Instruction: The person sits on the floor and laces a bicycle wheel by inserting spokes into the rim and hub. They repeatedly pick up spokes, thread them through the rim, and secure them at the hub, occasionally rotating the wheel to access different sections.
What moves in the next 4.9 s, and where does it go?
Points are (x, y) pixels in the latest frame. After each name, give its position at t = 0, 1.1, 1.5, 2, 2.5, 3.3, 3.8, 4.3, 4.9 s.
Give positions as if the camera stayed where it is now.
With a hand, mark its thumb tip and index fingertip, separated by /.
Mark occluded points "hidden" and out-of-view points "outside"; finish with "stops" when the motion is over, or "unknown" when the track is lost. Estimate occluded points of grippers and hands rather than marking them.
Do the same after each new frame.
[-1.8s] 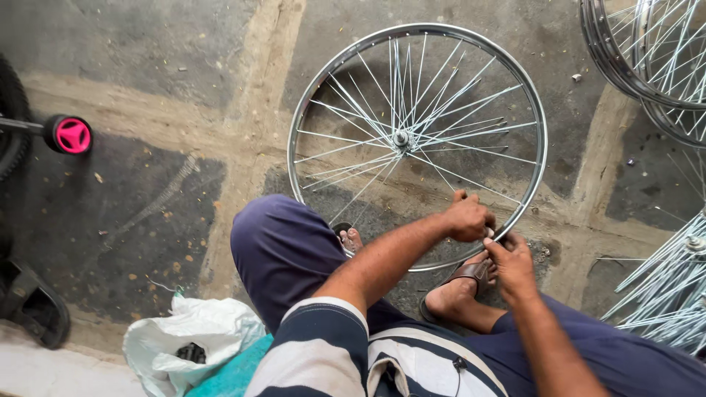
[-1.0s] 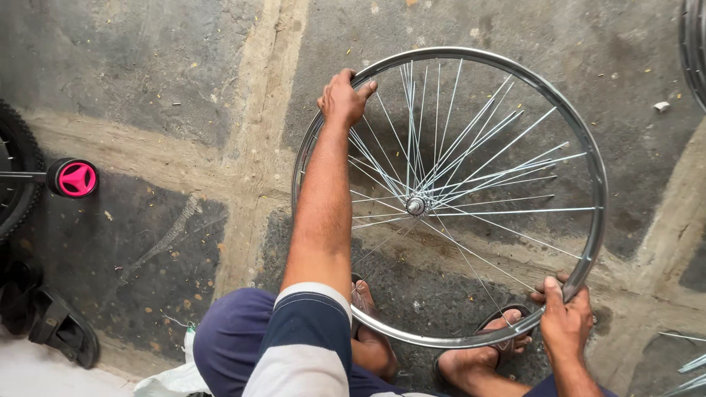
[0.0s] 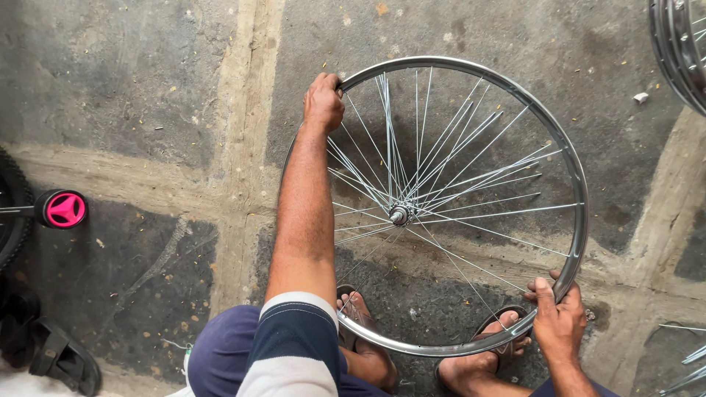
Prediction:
silver spoked bicycle wheel: (431, 207) (424, 216) (425, 217) (421, 220) (421, 219) (426, 219) (453, 194) (445, 189) (448, 198)
left hand: (339, 92)/(339, 87) (402, 70)/(419, 65) (415, 71)/(432, 70) (453, 77)/(458, 82) (456, 83)/(470, 84) (349, 87)/(364, 80) (306, 104)/(306, 95) (293, 151)/(291, 142) (300, 124)/(309, 114)
right hand: (541, 282)/(550, 275) (535, 288)/(546, 280) (535, 286)/(545, 278) (534, 286)/(544, 278) (529, 284)/(542, 274) (536, 285)/(550, 277) (563, 288)/(574, 282) (567, 285)/(576, 278) (555, 287)/(566, 281)

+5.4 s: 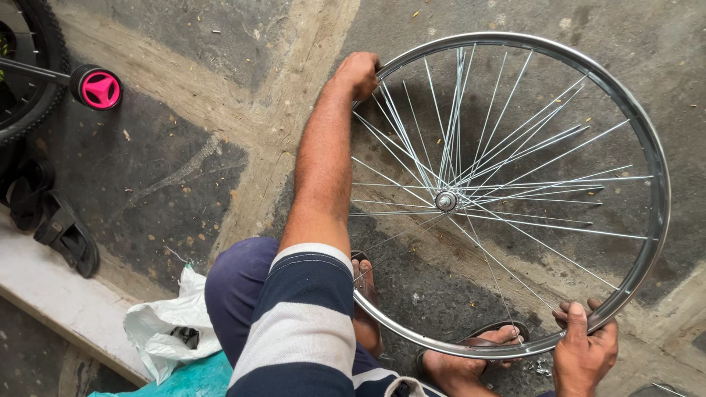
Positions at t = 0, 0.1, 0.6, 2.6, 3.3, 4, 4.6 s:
silver spoked bicycle wheel: (499, 195) (499, 198) (495, 201) (463, 165) (475, 166) (499, 168) (511, 178)
left hand: (367, 80)/(376, 74) (367, 83)/(370, 81) (377, 89)/(376, 73) (580, 163)/(597, 158) (514, 290)/(511, 284) (525, 301)/(516, 292) (534, 314)/(539, 306)
right hand: (578, 306)/(589, 303) (578, 307)/(590, 305) (576, 310)/(589, 306) (573, 316)/(552, 304) (643, 334)/(636, 322) (575, 366)/(587, 362) (568, 345)/(571, 333)

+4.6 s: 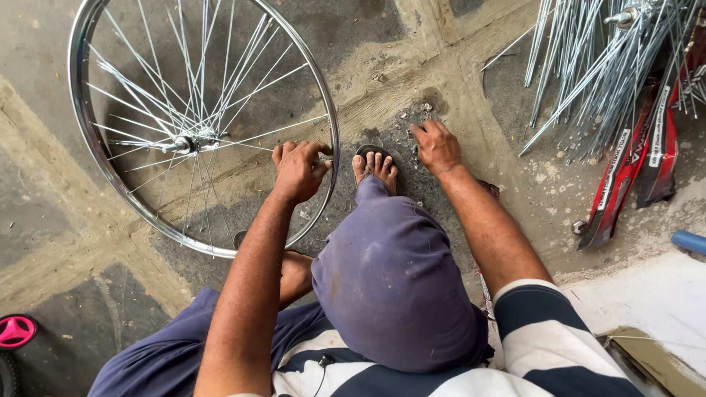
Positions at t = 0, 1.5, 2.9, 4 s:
small metal spoke nipple: hidden (246, 225) (275, 225) hidden
left hand: (329, 166)/(328, 156) (249, 229)/(249, 213) (268, 240)/(265, 235) (294, 239)/(288, 226)
right hand: (422, 137)/(413, 128) (247, 237)/(245, 230) (285, 224)/(279, 220) (444, 159)/(462, 132)

